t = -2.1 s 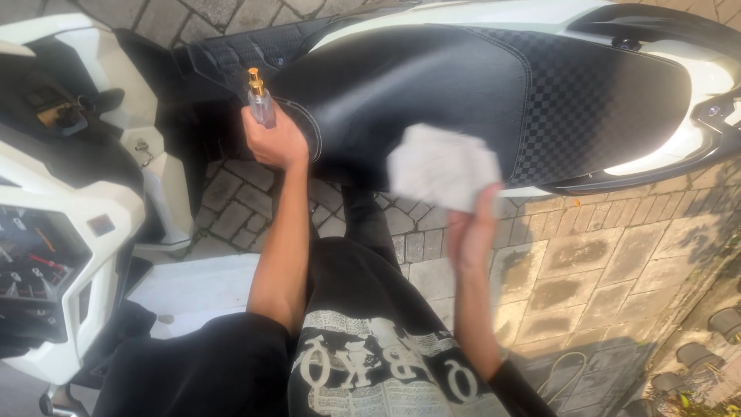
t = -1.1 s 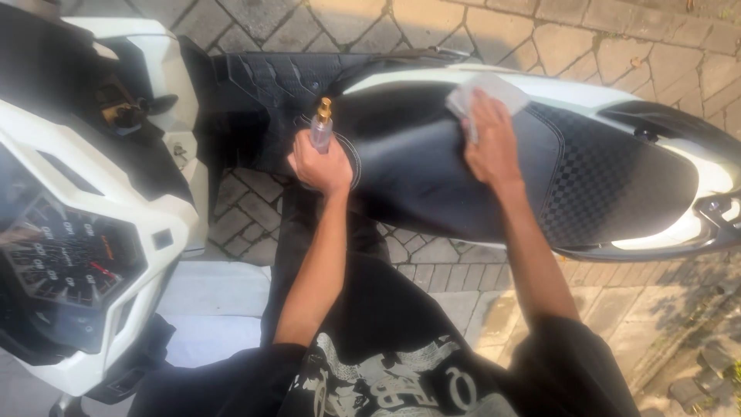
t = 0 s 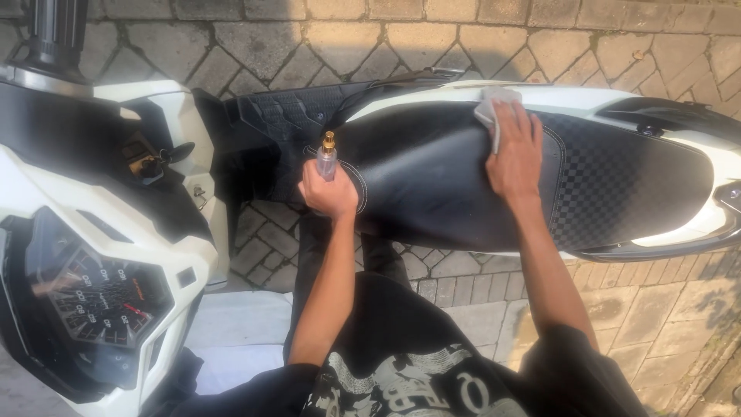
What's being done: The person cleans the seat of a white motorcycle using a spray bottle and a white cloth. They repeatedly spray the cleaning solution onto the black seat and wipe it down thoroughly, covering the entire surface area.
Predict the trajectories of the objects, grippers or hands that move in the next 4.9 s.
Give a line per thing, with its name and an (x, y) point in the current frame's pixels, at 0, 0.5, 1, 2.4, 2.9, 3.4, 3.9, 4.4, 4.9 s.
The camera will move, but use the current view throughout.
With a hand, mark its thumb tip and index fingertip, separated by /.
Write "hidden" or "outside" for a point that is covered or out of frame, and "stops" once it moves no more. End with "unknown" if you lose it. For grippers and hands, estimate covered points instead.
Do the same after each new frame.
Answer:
small clear spray bottle with gold nozzle: (326, 159) (324, 160) (325, 159) (307, 157) (310, 160) (307, 166) (318, 163) (365, 169) (365, 172)
white cloth: (498, 111) (401, 98) (470, 122) (374, 125) (406, 123) (443, 154) (455, 189) (473, 205) (545, 186)
left hand: (331, 159)/(328, 166) (329, 158)/(325, 166) (326, 160)/(323, 167) (316, 146)/(311, 162) (318, 148)/(312, 164) (315, 156)/(311, 167) (327, 161)/(322, 169) (367, 174)/(363, 181) (369, 176)/(363, 182)
right hand: (494, 127)/(490, 104) (386, 118)/(390, 119) (502, 115)/(482, 121) (378, 147)/(378, 120) (411, 146)/(406, 116) (444, 174)/(432, 147) (453, 205)/(452, 177) (483, 223)/(478, 194) (560, 196)/(560, 183)

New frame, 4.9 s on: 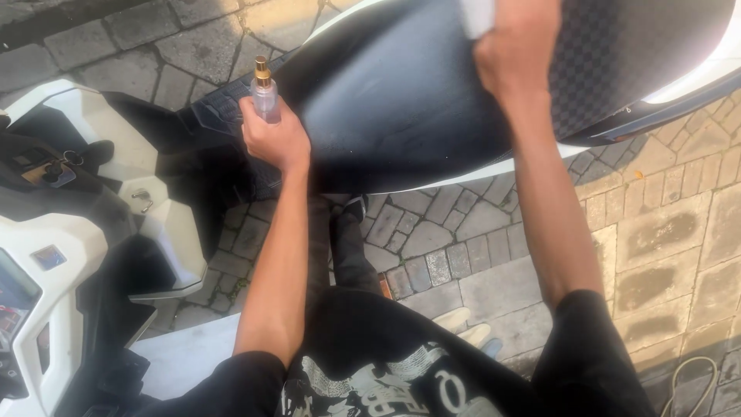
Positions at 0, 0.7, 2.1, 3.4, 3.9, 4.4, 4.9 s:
small clear spray bottle with gold nozzle: (265, 94) (263, 93) (272, 97) (289, 92) (281, 97) stops
white cloth: (477, 17) (493, 70) (497, 210) (356, 202) (476, 218) (423, 186) (329, 199)
left hand: (276, 99)/(265, 105) (276, 99)/(266, 105) (285, 106)/(275, 109) (298, 105)/(292, 107) (291, 109)/(278, 110) stops
right hand: (503, 23)/(492, 1) (499, 120)/(476, 59) (490, 232)/(508, 217) (333, 208)/(335, 204) (448, 219)/(465, 212) (395, 194)/(426, 184) (289, 217)/(322, 205)

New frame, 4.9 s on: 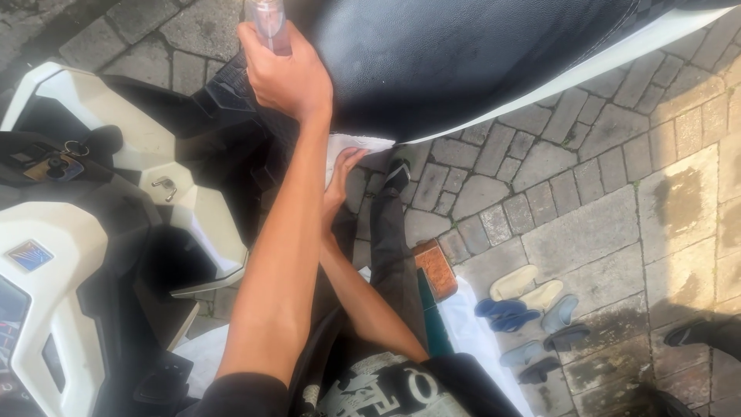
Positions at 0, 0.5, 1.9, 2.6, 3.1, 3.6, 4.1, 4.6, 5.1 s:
small clear spray bottle with gold nozzle: (269, 21) (268, 30) (265, 37) (269, 40) (267, 44) (263, 39) (270, 35) (256, 50) (263, 192)
white cloth: (351, 151) (341, 196) (360, 159) (527, 165) (499, 25) (364, 168) (471, 180) (448, 71) (323, 101)
left hand: (282, 27)/(268, 35) (282, 42)/(269, 49) (276, 37)/(263, 45) (279, 39)/(261, 44) (275, 38)/(242, 28) (269, 44)/(260, 52) (277, 49)/(263, 55) (265, 51)/(252, 62) (277, 176)/(283, 181)
right hand: (309, 178)/(344, 159) (342, 203)/(330, 197) (367, 194)/(337, 159) (508, 194)/(540, 175) (470, 63)/outside (370, 193)/(344, 166) (472, 194)/(482, 170) (418, 100)/(458, 62) (329, 125)/(279, 92)

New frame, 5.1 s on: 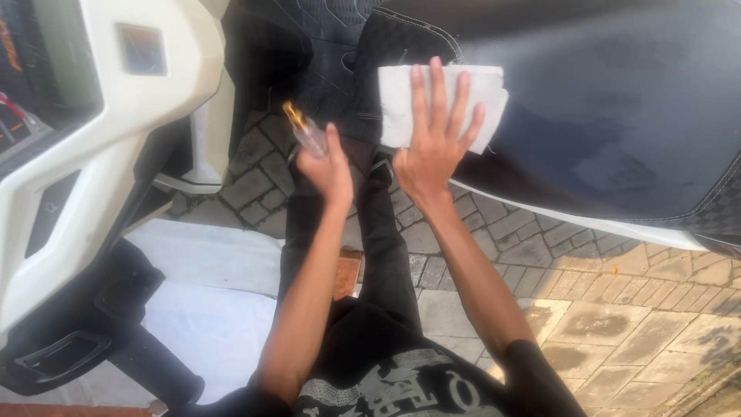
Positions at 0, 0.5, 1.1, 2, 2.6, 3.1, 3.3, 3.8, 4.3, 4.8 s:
small clear spray bottle with gold nozzle: (307, 132) (309, 170) (297, 180) (313, 176) (320, 169) (305, 190) (322, 184) (285, 122) (313, 122) (321, 127)
white cloth: (442, 107) (339, 126) (571, 100) (396, 173) (381, 53) (554, 44) (551, 40) (551, 43) (549, 36) (544, 38)
left hand: (332, 129)/(332, 136) (328, 167)/(326, 173) (315, 167)/(309, 176) (331, 176)/(328, 174) (349, 181)/(328, 170) (316, 191)/(302, 95) (342, 193)/(311, 80) (317, 136)/(268, 58) (322, 143)/(303, 63) (335, 143)/(313, 75)
right hand: (423, 126)/(418, 70) (336, 153)/(318, 122) (509, 105)/(570, 86) (420, 174)/(413, 184) (376, 93)/(345, 39) (518, 81)/(517, 41) (511, 86)/(518, 12) (512, 85)/(517, 19) (515, 77)/outside (510, 78)/(531, 0)

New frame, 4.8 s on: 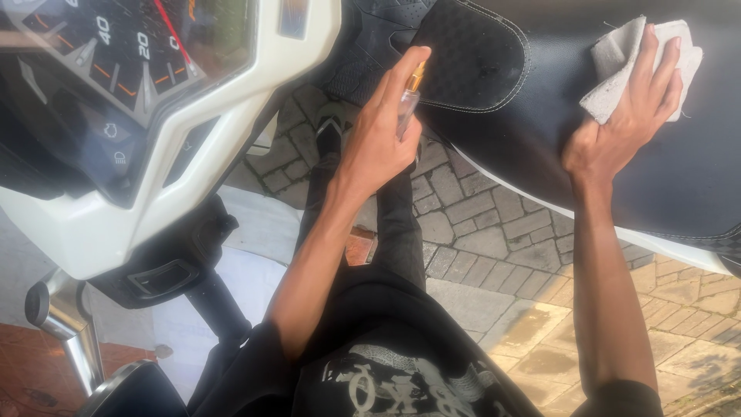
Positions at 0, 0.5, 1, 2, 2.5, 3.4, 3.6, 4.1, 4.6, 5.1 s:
small clear spray bottle with gold nozzle: (408, 104) (388, 92) (354, 168) (350, 162) (353, 171) (351, 172) (345, 174) (342, 164) (353, 171) (372, 180)
white cloth: (640, 70) (643, 73) (616, 62) (421, 21) (418, 98) (475, 80) (500, 98) (599, 169) (490, 99) (408, 113)
left hand: (409, 122)/(424, 52) (388, 109)/(397, 39) (366, 180)/(360, 121) (360, 176)/(357, 114) (365, 181)/(365, 124) (360, 186)/(358, 127) (355, 186)/(356, 125) (355, 174)/(353, 115) (366, 182)/(365, 124) (381, 196)/(388, 140)
right hand: (593, 98)/(641, 30) (589, 106)/(647, 34) (564, 64)/(612, 15) (394, 52)/(407, 19) (402, 143)/(403, 133) (443, 106)/(441, 41) (353, 186)/(369, 157) (546, 185)/(599, 166) (457, 122)/(461, 58) (395, 135)/(380, 93)

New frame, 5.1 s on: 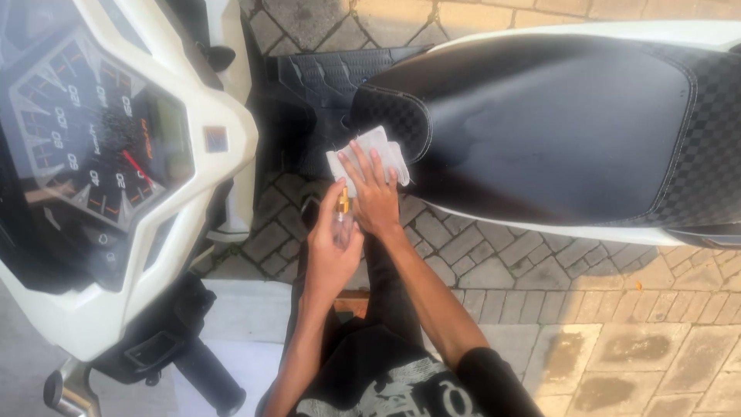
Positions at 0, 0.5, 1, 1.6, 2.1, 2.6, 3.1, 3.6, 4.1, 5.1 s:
small clear spray bottle with gold nozzle: (343, 220) (340, 223) (329, 215) (332, 218) (351, 216) (376, 159) (425, 78) stops
white cloth: (368, 161) (442, 209) (443, 76) (347, 190) (558, 69) (433, 98) (633, 97) (508, 156) (486, 132) (470, 166)
left hand: (356, 231)/(344, 185) (353, 231)/(342, 181) (341, 228)/(330, 178) (346, 230)/(333, 179) (364, 226)/(354, 175) (403, 151)/(383, 138) (427, 73)/(426, 67) stops
right hand: (365, 181)/(339, 153) (447, 216)/(431, 227) (411, 109)/(410, 58) (354, 196)/(350, 199) (513, 71)/(526, 41) (451, 90)/(438, 98) (593, 110)/(615, 54) (509, 183)/(479, 154) (477, 166)/(456, 120) (484, 185)/(473, 165)

